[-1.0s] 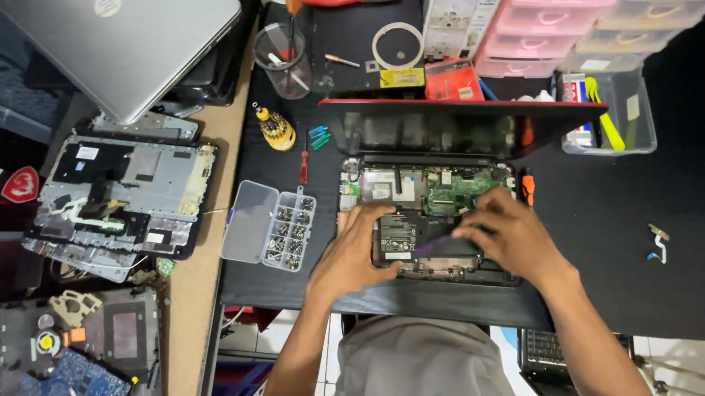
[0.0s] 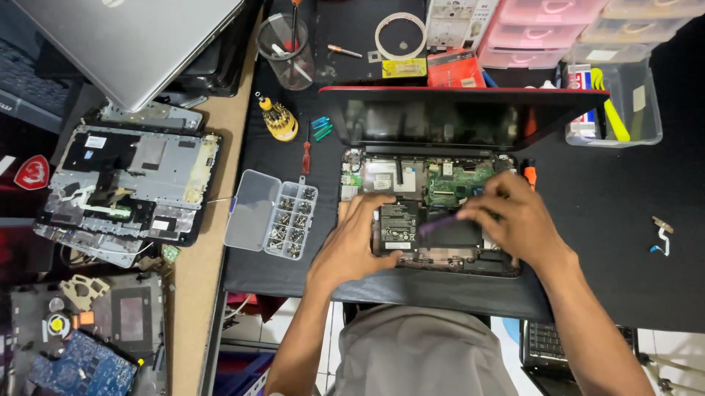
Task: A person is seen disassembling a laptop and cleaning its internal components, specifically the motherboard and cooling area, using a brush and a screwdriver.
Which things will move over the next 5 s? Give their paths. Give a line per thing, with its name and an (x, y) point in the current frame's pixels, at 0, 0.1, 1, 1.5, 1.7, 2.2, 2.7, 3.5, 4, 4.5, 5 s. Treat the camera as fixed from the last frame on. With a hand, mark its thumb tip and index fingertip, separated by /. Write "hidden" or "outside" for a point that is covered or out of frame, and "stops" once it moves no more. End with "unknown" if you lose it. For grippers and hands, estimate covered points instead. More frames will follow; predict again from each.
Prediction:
purple toothbrush: (458, 217) (453, 239) (449, 225) (422, 252) (422, 254) (419, 248) (428, 273) (502, 252) (546, 219) (550, 226) (550, 226)
crumpled white cloth: (542, 85) (542, 85) (542, 85) (542, 85) (542, 85) (542, 85) (542, 85) (542, 85) (542, 85) (542, 85) (603, 168)
left hand: (396, 257)/(395, 201) (397, 259)/(395, 204) (404, 261)/(412, 204) (408, 258)/(416, 203) (407, 260)/(415, 203) (407, 261)/(415, 206) (407, 259)/(416, 203) (408, 259)/(414, 203) (408, 261)/(417, 201) stops
right hand: (461, 214)/(467, 213) (454, 230)/(459, 228) (471, 230)/(467, 235) (421, 273)/(424, 271) (419, 276)/(422, 275) (416, 269)/(417, 270) (425, 293)/(431, 294) (499, 261)/(502, 246) (538, 231)/(548, 225) (530, 127)/(524, 118) (586, 165)/(609, 191)

